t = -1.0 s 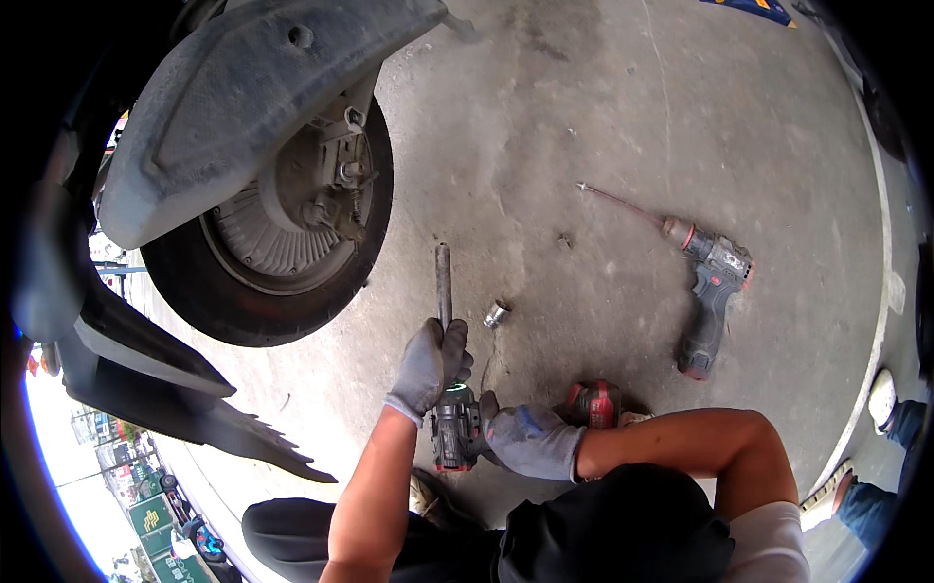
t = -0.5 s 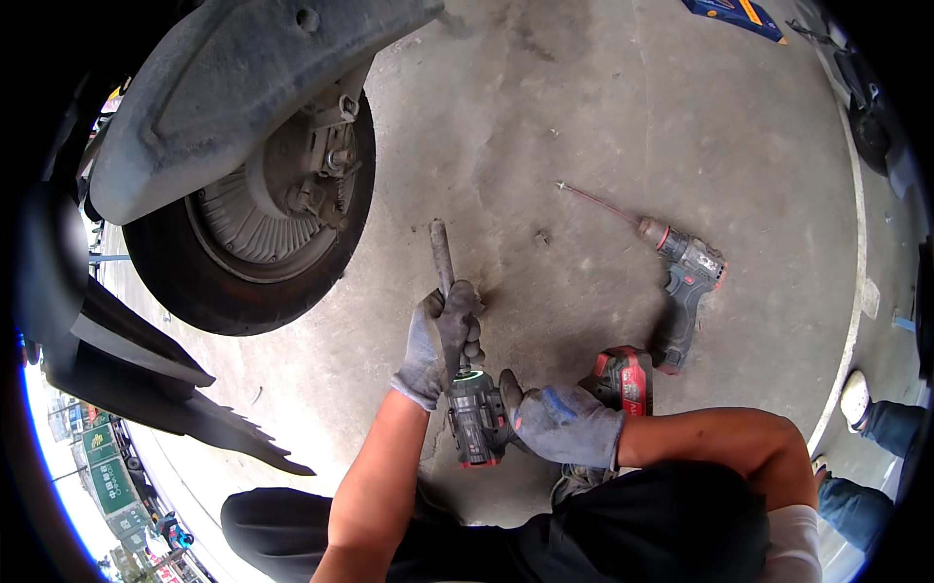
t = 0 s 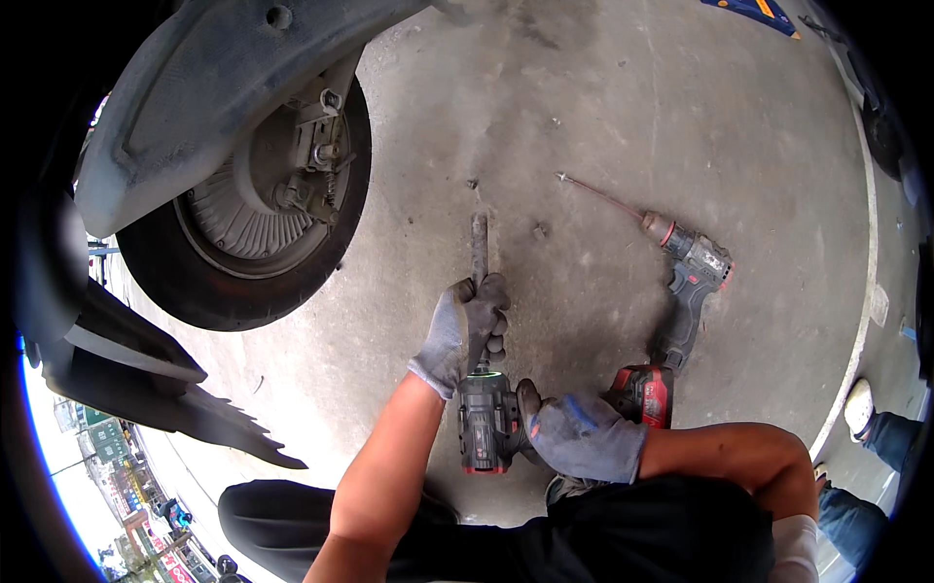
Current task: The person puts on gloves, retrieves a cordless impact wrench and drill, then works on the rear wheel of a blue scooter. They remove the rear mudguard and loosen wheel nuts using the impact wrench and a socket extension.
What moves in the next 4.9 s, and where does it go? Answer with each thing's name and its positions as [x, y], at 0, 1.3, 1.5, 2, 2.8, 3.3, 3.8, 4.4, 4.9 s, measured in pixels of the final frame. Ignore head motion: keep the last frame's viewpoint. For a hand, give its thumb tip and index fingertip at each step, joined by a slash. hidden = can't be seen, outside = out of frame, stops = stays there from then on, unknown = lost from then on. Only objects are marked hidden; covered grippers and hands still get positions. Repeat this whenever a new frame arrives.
grey and red cordless impact wrench: [493, 423] [584, 360] [593, 352] [545, 335] [534, 297] [527, 143] [527, 129] [534, 130] [633, 247]
long silver socket: [479, 259] [515, 236] stops
slim dark socket extension: hidden hidden hidden [360, 297] [369, 225] [373, 167] [382, 102] [378, 114] [527, 196]
left hand: [502, 285]/[502, 304] [334, 295]/[327, 279] [331, 287]/[325, 269] [367, 289]/[374, 297] [406, 198]/[434, 191] [386, 83]/[435, 55] [336, 220]/[368, 207] [147, 338]/[162, 321] [185, 286]/[208, 271]
right hand: [556, 435]/[534, 387] [612, 372]/[585, 355] [588, 388]/[578, 351] [527, 380]/[511, 361] [519, 341]/[482, 327] [513, 194]/[481, 200] [521, 179]/[497, 199] [526, 178]/[495, 191] [611, 264]/[594, 272]

